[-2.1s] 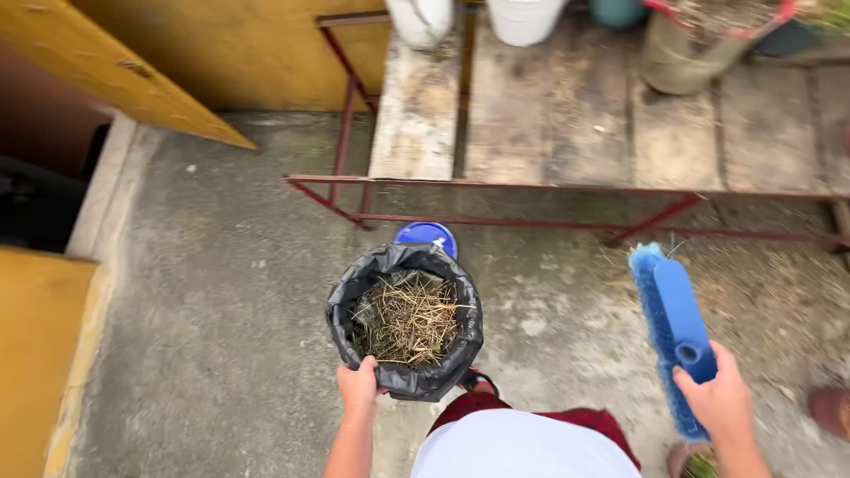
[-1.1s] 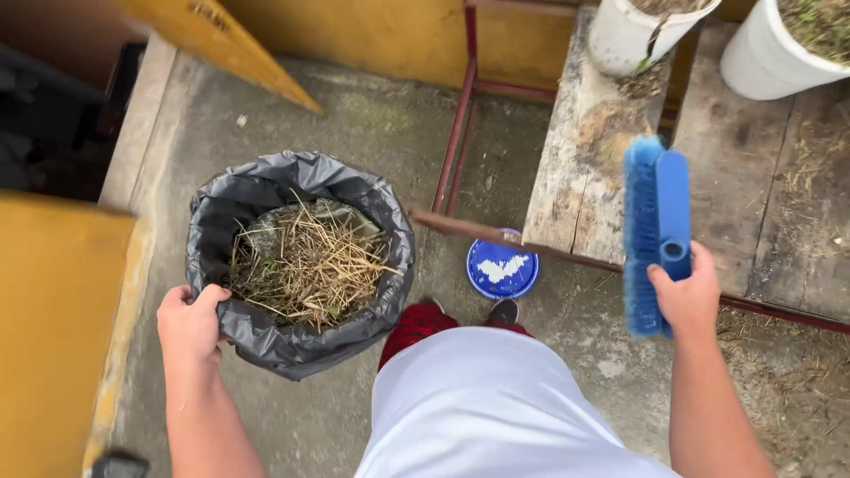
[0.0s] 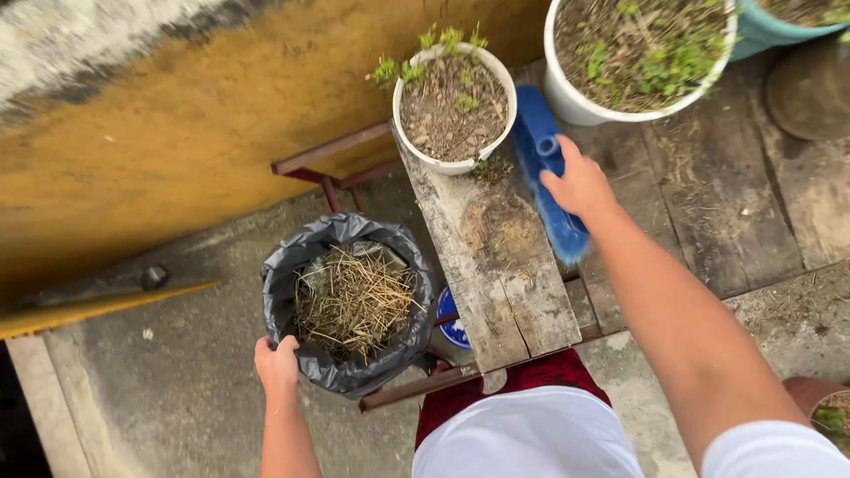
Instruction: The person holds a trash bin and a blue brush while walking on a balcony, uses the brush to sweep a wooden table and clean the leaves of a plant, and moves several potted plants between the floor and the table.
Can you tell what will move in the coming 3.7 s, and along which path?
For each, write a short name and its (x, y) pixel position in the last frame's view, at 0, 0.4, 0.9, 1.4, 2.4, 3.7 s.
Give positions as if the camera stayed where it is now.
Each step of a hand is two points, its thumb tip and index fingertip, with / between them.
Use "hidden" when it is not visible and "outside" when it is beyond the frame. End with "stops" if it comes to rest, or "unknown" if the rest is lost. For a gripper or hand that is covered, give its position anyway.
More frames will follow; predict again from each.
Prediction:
trash bin with black liner: (349, 304) (376, 277) (368, 239) (388, 234) (383, 260) (387, 283)
blue brush: (549, 173) (541, 162) (553, 163) (530, 229) (458, 261) (528, 224)
left hand: (293, 338)/(280, 335) (326, 304)/(299, 308) (344, 260)/(312, 262) (366, 250)/(334, 253) (348, 296)/(323, 298) (355, 317)/(327, 315)
right hand: (544, 176)/(561, 134) (545, 174)/(560, 147) (558, 176)/(573, 149) (541, 245)/(550, 201) (501, 309)/(485, 266) (517, 278)/(518, 235)

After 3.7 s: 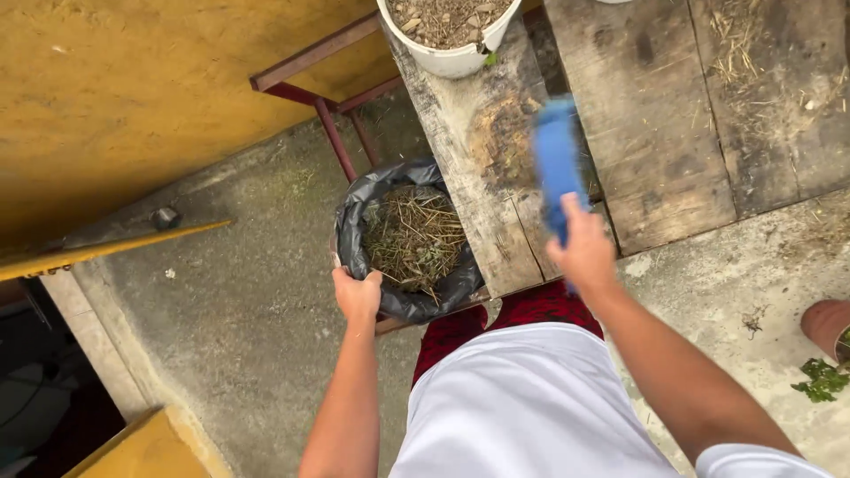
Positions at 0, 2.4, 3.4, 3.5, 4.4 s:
trash bin with black liner: (408, 242) hidden outside outside outside
blue brush: (563, 190) outside outside outside outside
right hand: (544, 249)/(550, 202) outside outside outside outside

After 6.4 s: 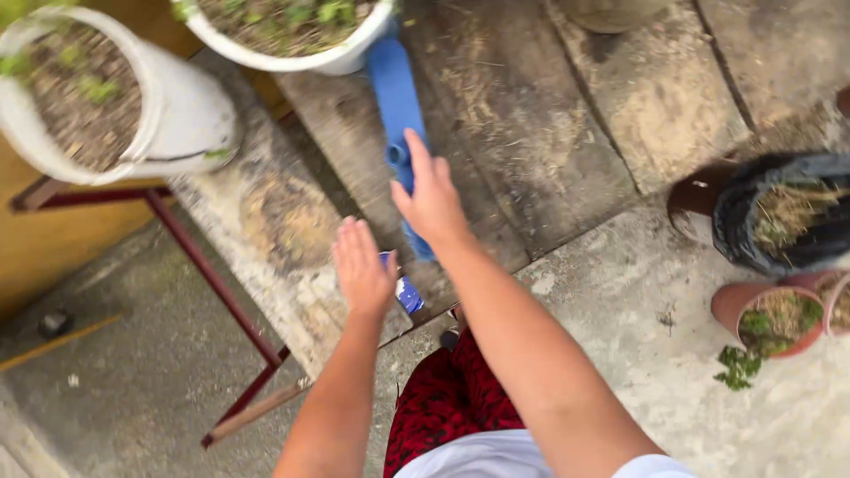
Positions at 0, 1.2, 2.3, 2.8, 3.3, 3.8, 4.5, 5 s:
blue brush: (402, 143) (448, 151) (682, 260) outside outside outside outside (788, 194)
left hand: (395, 251)/(360, 218) (392, 242)/(356, 207) (427, 247)/(415, 204) (540, 229)/(534, 195) (607, 228)/(605, 202) (620, 213)/(623, 193) (641, 197)/(643, 184) (638, 193)/(638, 180)
right hand: (410, 180)/(426, 130) (451, 198)/(476, 153) (655, 279)/(699, 245) outside outside (834, 161)/outside (843, 216)/outside (784, 233)/(815, 183)

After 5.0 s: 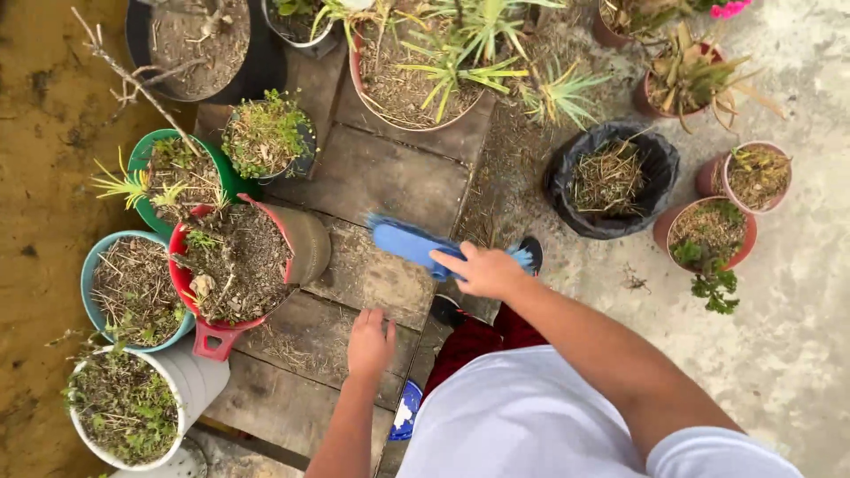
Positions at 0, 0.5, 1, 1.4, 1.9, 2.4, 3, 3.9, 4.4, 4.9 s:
blue brush: (442, 254) (492, 239) (630, 218) (720, 314) (679, 362) (647, 401) outside outside outside outside
left hand: (391, 321)/(385, 313) (390, 316)/(386, 305) (382, 300)/(377, 292) (389, 315)/(382, 307) outside outside outside outside outside (550, 417)/(543, 426)
right hand: (469, 269)/(447, 235) (519, 262)/(488, 235) (623, 244)/(648, 200) (699, 334)/(742, 296) (679, 378)/(684, 331) (651, 420)/(649, 372) outside outside outside outside

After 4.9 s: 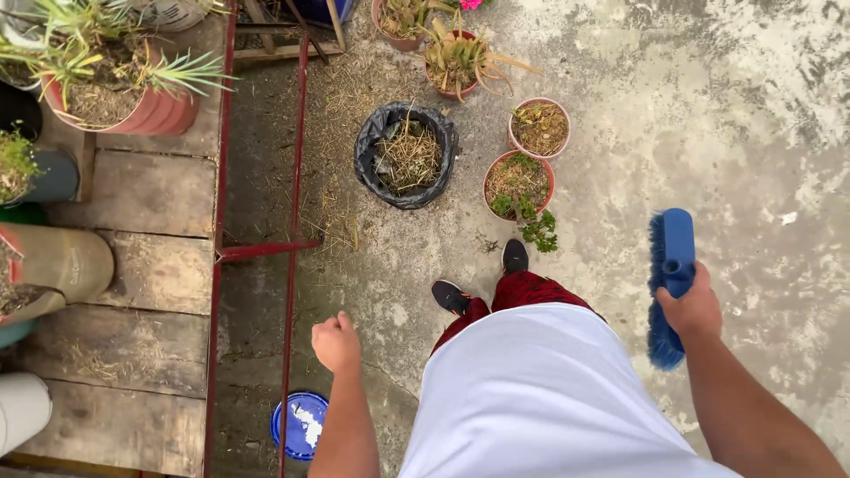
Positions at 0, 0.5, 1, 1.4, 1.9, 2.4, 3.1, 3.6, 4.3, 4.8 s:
blue brush: (672, 285) (650, 245) (652, 235) (651, 229) (655, 235) (659, 255) (693, 299) (758, 269) (746, 208) (717, 203)
left hand: (344, 311)/(344, 323) (353, 317)/(348, 321) (361, 341)/(356, 347) (365, 353)/(360, 358) (367, 343)/(360, 347) (360, 336)/(354, 343) (371, 311)/(363, 311) (426, 297)/(415, 295) (442, 361)/(429, 360) (396, 373)/(383, 371)
right hand: (659, 289)/(700, 259) (640, 255)/(678, 222) (642, 247)/(675, 210) (641, 241)/(675, 204) (646, 248)/(681, 212) (648, 266)/(688, 232) (678, 309)/(727, 283) (744, 276)/(791, 255) (738, 221)/(775, 186) (708, 218)/(751, 181)

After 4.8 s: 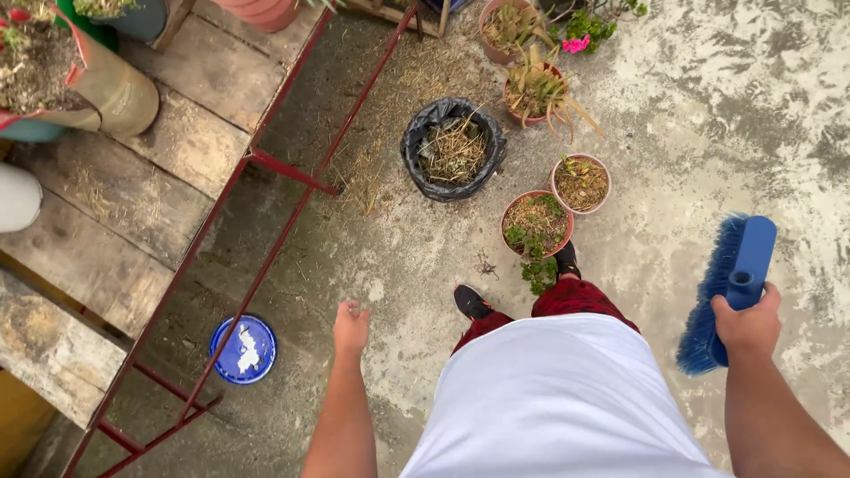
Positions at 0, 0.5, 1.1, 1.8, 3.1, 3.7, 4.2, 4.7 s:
blue brush: (729, 291) (704, 277) (767, 301) (754, 274) (270, 187) outside outside (69, 358)
left hand: (367, 312)/(356, 307) (364, 364)/(351, 361) (409, 311)/(397, 302) (419, 342)/(410, 335) (303, 406)/(300, 408) (59, 296)/(69, 301) (66, 376)/(82, 373) (121, 369)/(127, 388)
right hand: (715, 300)/(770, 284) (693, 288)/(743, 269) (742, 319)/(793, 304) (727, 277)/(766, 250) (352, 198)/(345, 155) (102, 307)/(45, 293) (220, 248)/(220, 234) (369, 242)/(378, 231)

